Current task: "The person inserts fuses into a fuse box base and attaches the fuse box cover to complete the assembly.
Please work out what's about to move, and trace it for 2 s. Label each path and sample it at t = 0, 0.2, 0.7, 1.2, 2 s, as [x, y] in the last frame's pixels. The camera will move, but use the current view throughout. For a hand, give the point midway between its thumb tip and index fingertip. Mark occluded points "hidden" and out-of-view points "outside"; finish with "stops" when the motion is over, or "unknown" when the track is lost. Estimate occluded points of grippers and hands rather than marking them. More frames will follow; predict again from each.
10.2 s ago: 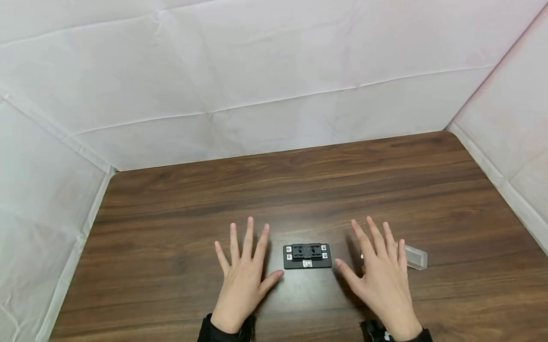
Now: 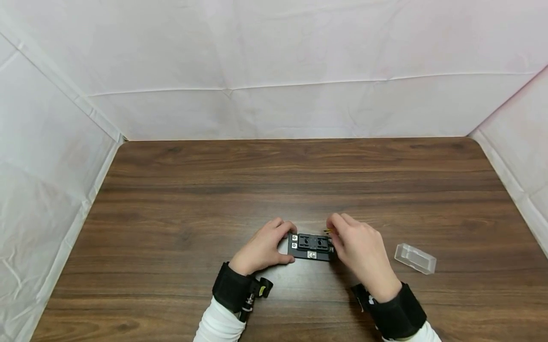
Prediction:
small yellow blade fuse: [327, 232] [324, 232] [318, 233] [313, 232] [307, 234]
right hand: [332, 229] [329, 230] [322, 230] [317, 230] [310, 232]

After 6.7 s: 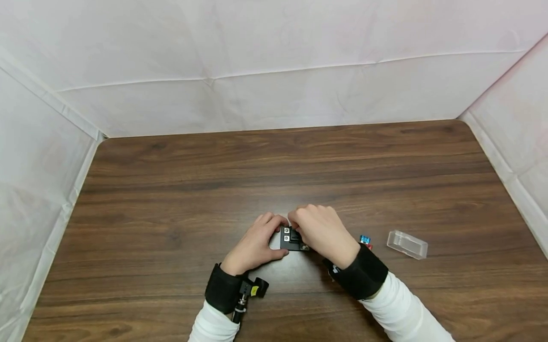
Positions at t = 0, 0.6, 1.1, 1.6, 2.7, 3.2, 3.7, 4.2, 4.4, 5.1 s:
right hand: [302, 226] [302, 226] [302, 226] [301, 229] [300, 229] [301, 230] [305, 229] [308, 229] [310, 229] [316, 230]

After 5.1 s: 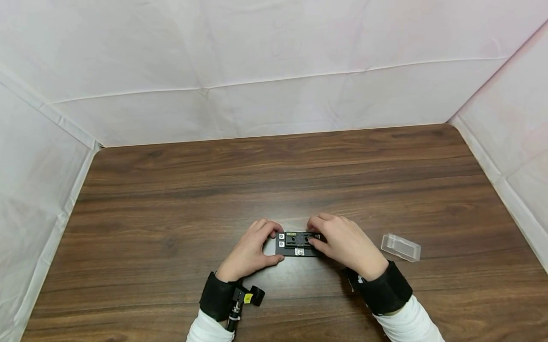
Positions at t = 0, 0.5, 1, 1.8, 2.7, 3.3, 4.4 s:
right hand: [310, 234] [315, 235] [316, 235] [323, 237] [328, 234] [336, 232] [347, 232]

